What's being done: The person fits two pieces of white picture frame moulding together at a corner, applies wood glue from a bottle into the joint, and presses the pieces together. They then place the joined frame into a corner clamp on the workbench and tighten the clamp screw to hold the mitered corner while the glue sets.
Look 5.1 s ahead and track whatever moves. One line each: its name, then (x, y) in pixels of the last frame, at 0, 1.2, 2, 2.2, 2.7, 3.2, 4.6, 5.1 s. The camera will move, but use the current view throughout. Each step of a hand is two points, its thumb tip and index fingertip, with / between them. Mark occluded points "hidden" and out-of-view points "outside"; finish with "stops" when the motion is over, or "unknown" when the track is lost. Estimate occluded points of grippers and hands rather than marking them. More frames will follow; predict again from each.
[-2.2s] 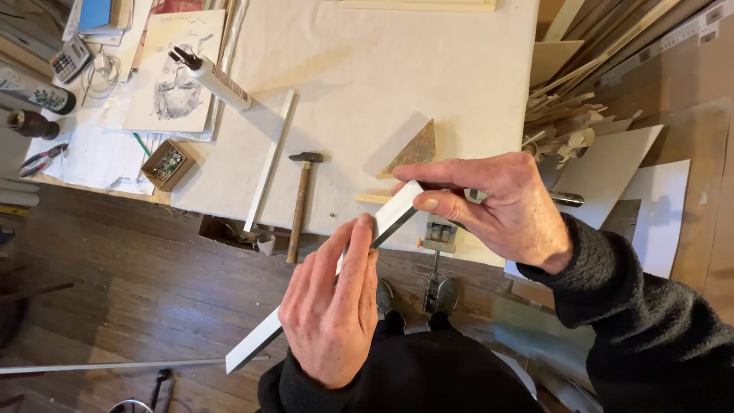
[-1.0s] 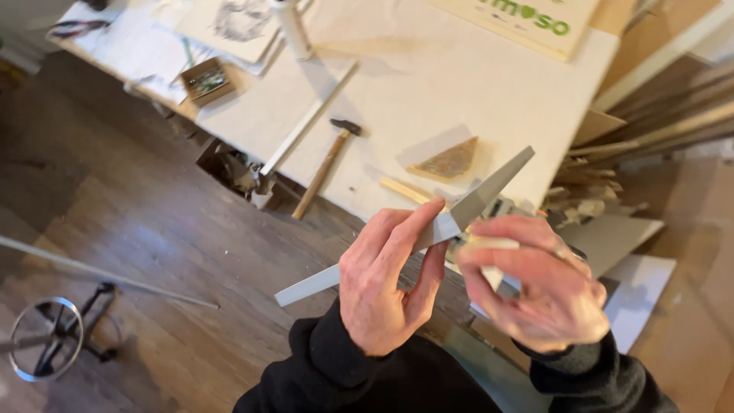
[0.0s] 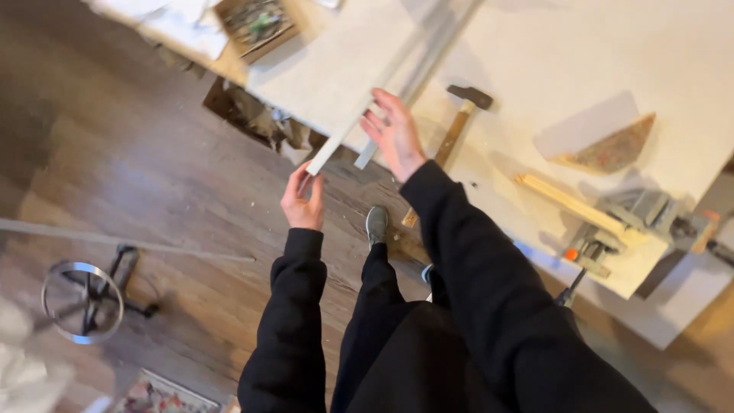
white L-shaped picture frame moulding: (373, 101) (417, 85) stops
left hand: (321, 175)/(311, 163) (604, 255)/(615, 222) (639, 242)/(658, 223) (638, 242)/(657, 224) (635, 243)/(655, 225) (668, 251)/(678, 224) (456, 225)/(458, 144) (372, 217)/(380, 160)
right hand: (383, 92)/(374, 89) (667, 292)/(679, 279) (637, 256)/(656, 229) (637, 258)/(656, 228) (662, 255)/(681, 257) (701, 316)/(684, 285) (543, 330)/(497, 214) (440, 280)/(409, 193)

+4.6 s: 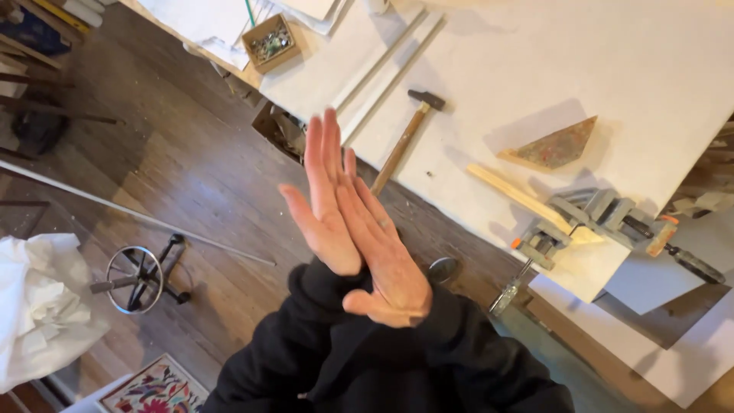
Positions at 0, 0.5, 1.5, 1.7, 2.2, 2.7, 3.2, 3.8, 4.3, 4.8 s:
white L-shaped picture frame moulding: (376, 67) (376, 67) (376, 67) (376, 67) (411, 94) (405, 98) (411, 101) (403, 103) (407, 97) (425, 80)
left hand: (280, 191)/(314, 117) (248, 191)/(278, 141) (286, 173)/(289, 184) (384, 138)/(385, 113) (406, 112)/(414, 92) (399, 113)/(415, 87) (396, 118)/(393, 118) (385, 140)/(374, 115) (386, 139)/(383, 112) (381, 132)/(381, 128)
right hand: (349, 306)/(343, 187) (292, 253)/(301, 173) (359, 266)/(357, 260) (378, 276)/(386, 288) (400, 258)/(392, 261) (398, 255)/(390, 259) (402, 255)/(396, 248) (386, 178)/(377, 199) (395, 95)/(353, 101) (414, 11)/(367, 3)

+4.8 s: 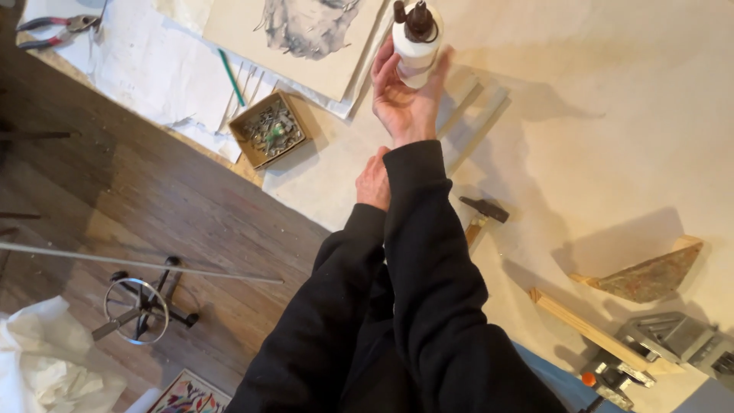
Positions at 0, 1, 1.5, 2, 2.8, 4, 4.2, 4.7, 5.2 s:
white L-shaped picture frame moulding: (452, 112) (236, 191) (254, 235) (262, 286) (264, 291) (264, 296) (260, 278) (393, 256) (409, 251)
white glue bottle with brown nozzle: (416, 48) (516, 173) (611, 157) (593, 186) (612, 182) (605, 181) (592, 140) (312, 266) (439, 134)
left hand: (399, 169)/(399, 164) (244, 195)/(244, 186) (294, 222)/(264, 236) (291, 285)/(246, 295) (293, 294)/(247, 301) (297, 300)/(247, 303) (309, 271)/(262, 282) (476, 253)/(441, 252) (462, 255)/(460, 255)
right hand: (453, 45)/(392, 32) (552, 179)/(502, 154) (636, 177)/(635, 132) (667, 212)/(625, 133) outside/(677, 117) outside/(680, 99) (723, 209)/(622, 90) outside/(167, 197) (509, 190)/(455, 135)

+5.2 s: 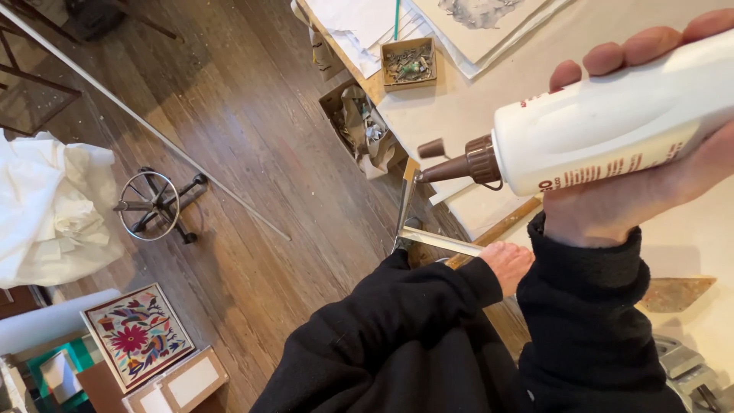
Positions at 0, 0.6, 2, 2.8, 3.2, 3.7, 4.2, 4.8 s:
white L-shaped picture frame moulding: (468, 248) (468, 248) (373, 242) (382, 224) (419, 223) (425, 225) stops
white glue bottle with brown nozzle: (614, 124) (610, 121) hidden (573, 62) stops
left hand: (518, 269)/(515, 269) (521, 271)/(517, 267) (433, 237)/(403, 239) (406, 227)/(370, 231) (440, 233)/(401, 227) (450, 237)/(409, 228) stops
right hand: (667, 184)/(633, 126) (684, 209)/(651, 156) unknown

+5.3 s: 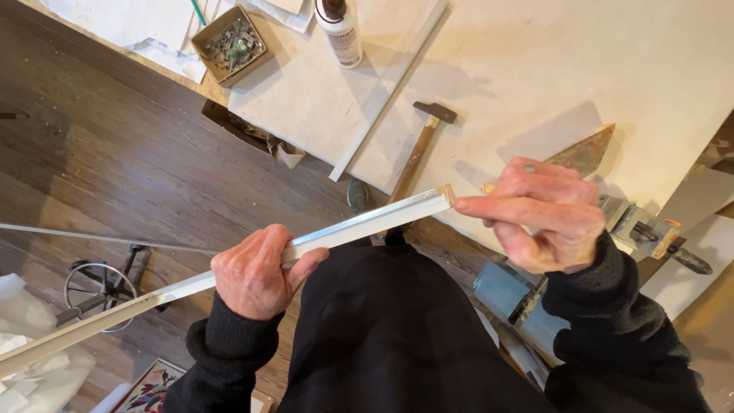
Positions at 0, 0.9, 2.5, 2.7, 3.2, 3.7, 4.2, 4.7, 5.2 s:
white L-shaped picture frame moulding: (298, 247) (297, 250) (310, 226) (369, 230) (455, 214) (383, 186) (337, 150) (293, 137) (298, 131)
left hand: (327, 248)/(283, 255) (326, 249)/(283, 253) (444, 192)/(437, 185) (550, 199)/(522, 201) (478, 202)/(456, 208) (413, 174)/(407, 148) (370, 143)/(366, 122) (376, 169)/(367, 143) (266, 237)/(233, 210)
right hand: (498, 203)/(471, 203) (492, 194)/(461, 189) (333, 237)/(333, 149) (313, 259)/(330, 181) (259, 274)/(269, 171) (250, 308)/(233, 259) (225, 291)/(175, 252) (255, 255)/(224, 192) (261, 243)/(240, 177)

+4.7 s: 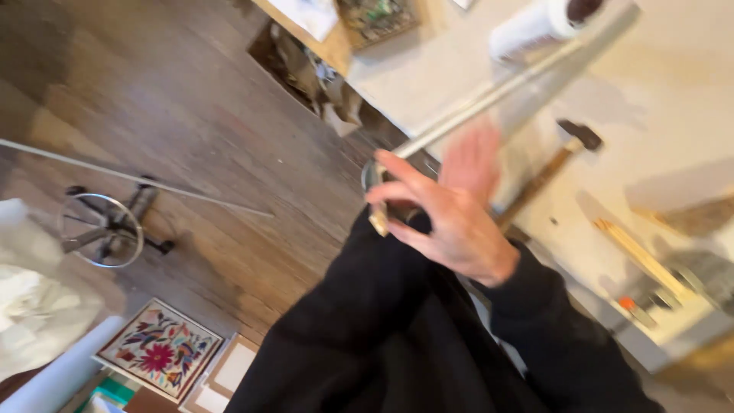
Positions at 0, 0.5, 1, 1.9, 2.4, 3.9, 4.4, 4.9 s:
left hand: (481, 151)/(482, 121) (390, 211)/(373, 175) (390, 205)/(380, 175) (389, 206)/(379, 176) (389, 206)/(379, 177) (383, 206)/(373, 179) (382, 204)/(373, 176) (376, 198)/(365, 175)
right hand: (386, 230)/(383, 154) (396, 218)/(413, 140) (418, 233)/(396, 206) (419, 223)/(400, 197) (426, 218)/(407, 194) (417, 230)/(394, 210) (420, 234)/(393, 207) (479, 124)/(469, 91)

